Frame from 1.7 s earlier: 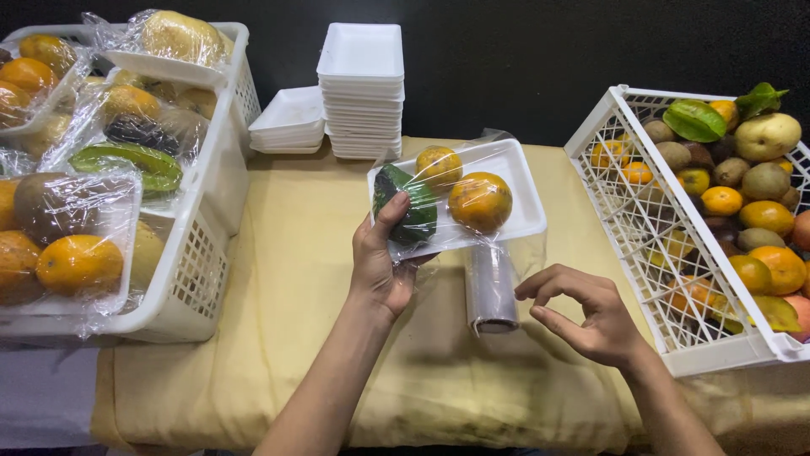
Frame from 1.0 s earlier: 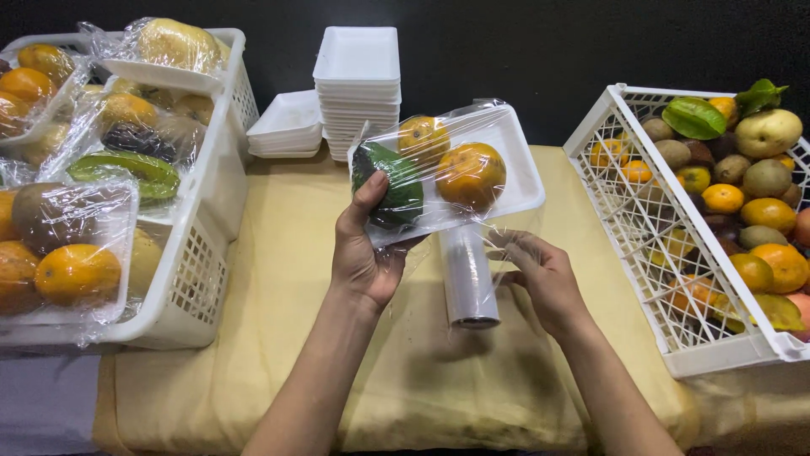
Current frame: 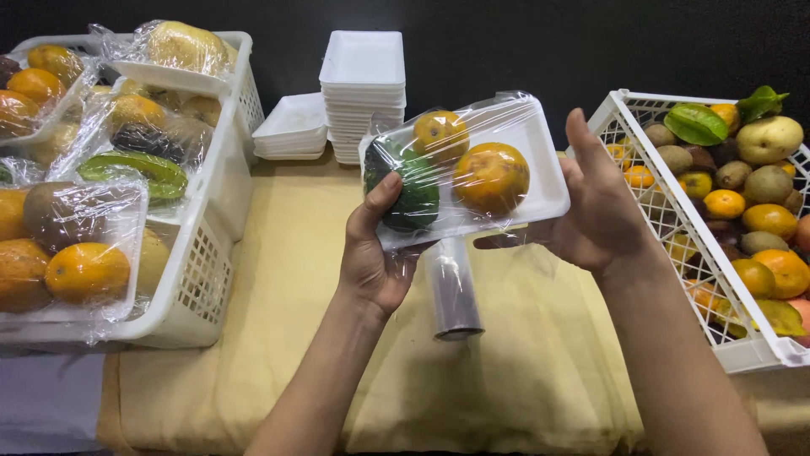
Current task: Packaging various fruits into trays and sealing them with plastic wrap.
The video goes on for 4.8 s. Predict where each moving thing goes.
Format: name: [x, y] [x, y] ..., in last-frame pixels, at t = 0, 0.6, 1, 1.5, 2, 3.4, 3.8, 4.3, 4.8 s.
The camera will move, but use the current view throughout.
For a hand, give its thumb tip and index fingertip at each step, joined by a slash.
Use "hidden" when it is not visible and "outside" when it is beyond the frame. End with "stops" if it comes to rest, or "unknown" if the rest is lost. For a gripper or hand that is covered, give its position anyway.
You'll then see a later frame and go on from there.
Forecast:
white foam tray with an avocado and two oranges: [464, 172] [465, 184] [463, 191] [473, 186] [466, 173] [481, 253] stops
roll of plastic wrap: [452, 281] [452, 281] [452, 281] [452, 281] [450, 283] [354, 224] [358, 231] [360, 238] [362, 240]
left hand: [396, 178]/[415, 167] [403, 189]/[418, 180] [408, 196]/[423, 183] [352, 183]/[408, 180] [460, 227]/[436, 243] [368, 219]/[338, 185] [367, 225]/[338, 192] [374, 236]/[346, 201] [375, 238]/[349, 202]
right hand: [576, 113]/[476, 151] [517, 175]/[473, 165] [514, 190]/[477, 178] [532, 175]/[494, 170] [528, 161]/[489, 151] [523, 250]/[539, 220] [383, 322]/[377, 295] [396, 317]/[388, 308] [389, 313]/[394, 310]

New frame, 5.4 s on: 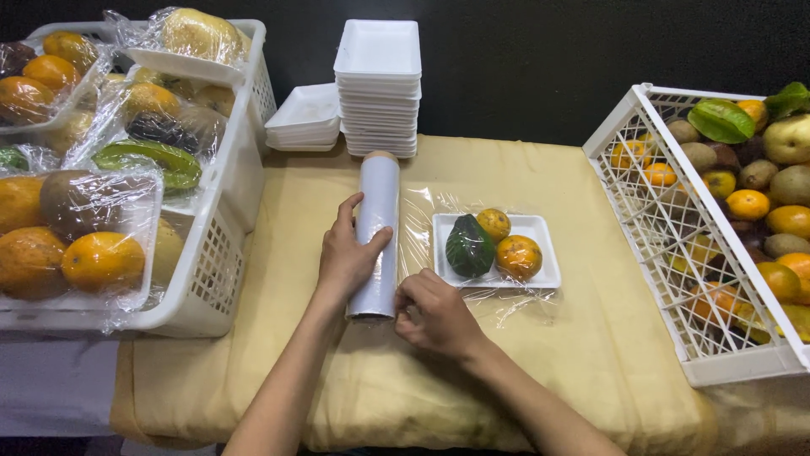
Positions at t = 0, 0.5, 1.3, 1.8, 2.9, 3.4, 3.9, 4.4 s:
white foam tray with an avocado and two oranges: [495, 251] [495, 251] [495, 251] [495, 251] [495, 251] [496, 248] [465, 247] [454, 252]
roll of plastic wrap: [376, 236] [377, 236] [379, 235] [378, 233] [376, 232] [375, 218] [423, 156] [426, 186]
left hand: [387, 230]/[359, 195] [387, 232]/[360, 196] [390, 233]/[363, 196] [388, 229]/[364, 195] [388, 230]/[361, 194] [382, 213]/[354, 178] [406, 137]/[404, 113] [418, 168]/[402, 152]
right hand: [402, 310]/[403, 310] [402, 317]/[402, 316] [405, 332]/[403, 320] [391, 326]/[381, 327] [429, 291]/[417, 285] [522, 251]/[554, 230] [489, 252]/[511, 235] [449, 255]/[482, 228]

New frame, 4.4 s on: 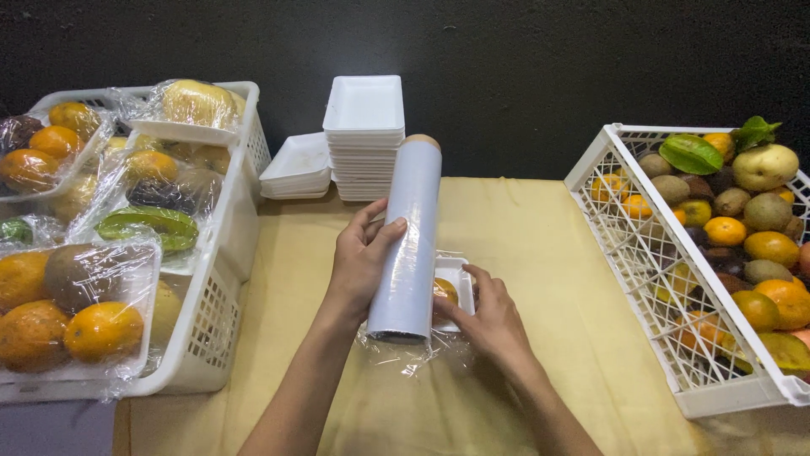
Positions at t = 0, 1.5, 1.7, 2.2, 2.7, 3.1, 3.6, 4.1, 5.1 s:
white foam tray with an avocado and two oranges: [443, 293] [428, 282] stops
roll of plastic wrap: [409, 241] [527, 271] [537, 283] [528, 272] [528, 269] [527, 271] [531, 270] [537, 272] [546, 283]
left hand: [402, 222]/[388, 203] [439, 289]/[432, 246] [441, 291]/[433, 248] [439, 281]/[428, 242] [512, 354]/[512, 354] [500, 357]/[498, 359] [499, 355]/[495, 357] [515, 358]/[517, 336] [491, 292]/[496, 250]
right hand: [438, 299]/[469, 269] [501, 269]/[529, 249] [514, 274]/[549, 233] [532, 244]/[540, 223] [532, 242]/[538, 221] [530, 244]/[540, 224] [529, 250]/[550, 218] [533, 251]/[549, 217] [538, 261]/[534, 239]

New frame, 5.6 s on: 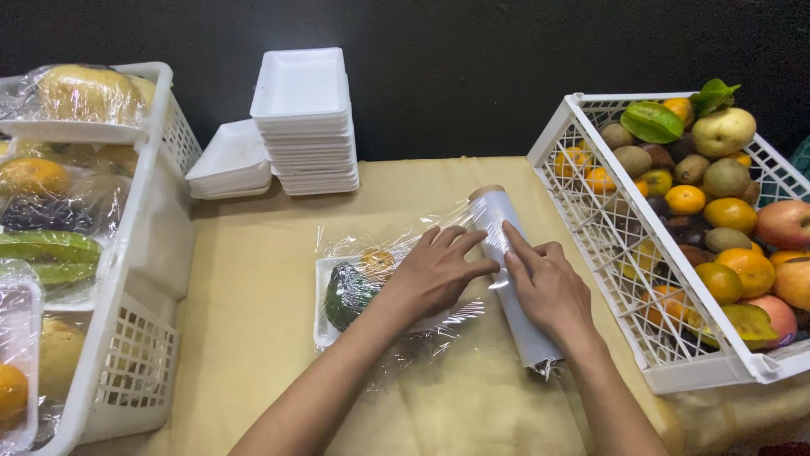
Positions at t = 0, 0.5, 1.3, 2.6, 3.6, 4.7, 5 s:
left hand: [467, 271]/[492, 265] [467, 271]/[478, 258] [459, 253]/[471, 246] [469, 381]/[464, 373] [535, 438]/[518, 410] [488, 255]/[484, 254] [490, 271]/[496, 252]
right hand: [513, 255]/[507, 227] [516, 265]/[492, 250] [518, 264]/[510, 237] [506, 263]/[519, 231] stops

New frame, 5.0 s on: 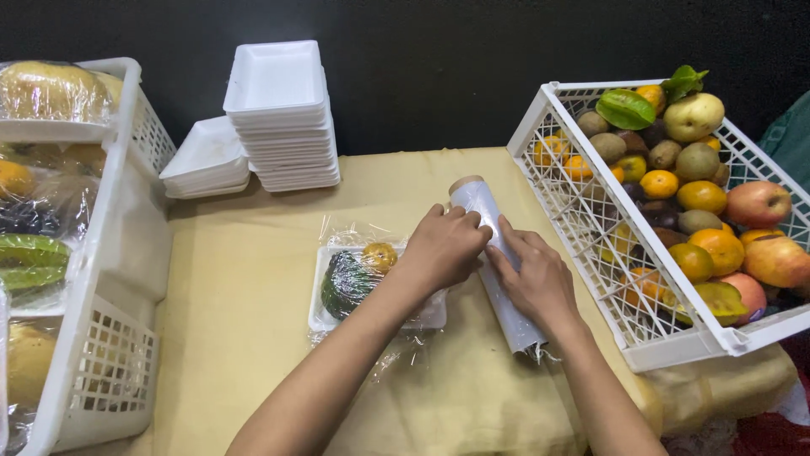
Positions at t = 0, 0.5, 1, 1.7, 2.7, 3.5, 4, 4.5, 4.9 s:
roll of plastic wrap: [497, 266] [498, 265] [498, 264] [499, 262] [514, 262] [578, 264] stops
left hand: [473, 261]/[478, 241] [458, 238]/[472, 226] [431, 206]/[439, 202] [449, 202]/[453, 202] [428, 173]/[426, 170] [435, 179]/[433, 175] [401, 206]/[394, 199] [407, 210]/[399, 209] [397, 190]/[391, 196]
right hand: [491, 249]/[500, 220] [491, 250]/[498, 219] [488, 250]/[497, 219] [492, 247]/[501, 218] [512, 246]/[522, 217] [414, 279]/[435, 227] [472, 272]/[473, 265] [434, 253]/[441, 266] [459, 257]/[455, 273]

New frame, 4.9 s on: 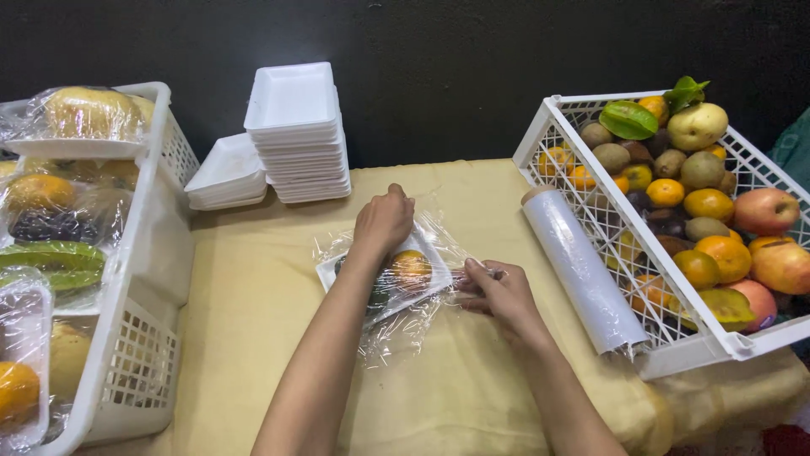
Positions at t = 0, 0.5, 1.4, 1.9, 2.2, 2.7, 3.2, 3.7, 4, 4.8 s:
white foam tray with an avocado and two oranges: [386, 275] [390, 277] [391, 281] [393, 282] [394, 289] [394, 293] [395, 295] [394, 298] [393, 299] [421, 246]
left hand: [407, 200]/[402, 205] [434, 211]/[427, 219] [418, 208]/[430, 204] [417, 213]/[429, 205] [434, 217]/[434, 211] [369, 237]/[368, 235] [353, 233]/[350, 244] [350, 256]/[371, 250] [357, 256]/[375, 254] [356, 228]/[336, 224]
right hand: [466, 263]/[462, 279] [468, 260]/[461, 278] [445, 278]/[457, 266] [440, 283]/[436, 224] [423, 261]/[438, 226] [441, 272]/[430, 235] [432, 236]/[438, 254] [435, 248]/[428, 213] [403, 250]/[386, 237] [440, 215]/[454, 213]

